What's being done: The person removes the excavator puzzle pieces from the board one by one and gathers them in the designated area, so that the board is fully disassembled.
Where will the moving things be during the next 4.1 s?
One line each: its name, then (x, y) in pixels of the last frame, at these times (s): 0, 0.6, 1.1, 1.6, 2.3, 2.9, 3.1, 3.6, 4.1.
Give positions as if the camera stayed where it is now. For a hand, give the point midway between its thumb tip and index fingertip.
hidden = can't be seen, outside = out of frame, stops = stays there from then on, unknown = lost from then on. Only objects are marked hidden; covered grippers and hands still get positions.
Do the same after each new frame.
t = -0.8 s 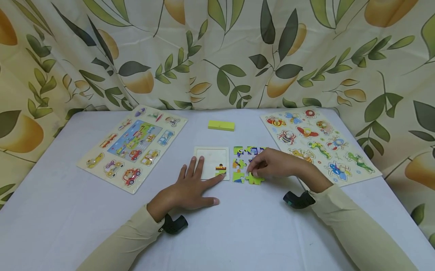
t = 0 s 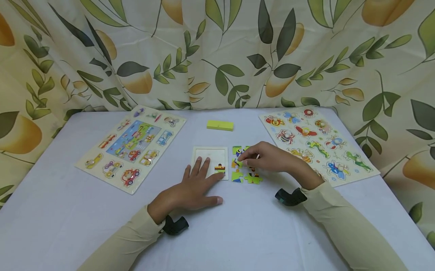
green and orange jigsaw piece: (220, 169) (220, 169) (220, 169) (220, 169) (220, 171) (220, 170) (220, 170) (223, 169) (238, 166)
right hand: (249, 162) (238, 158) (229, 159) (226, 160) (226, 161) (225, 165) (226, 166) (229, 164) (246, 160)

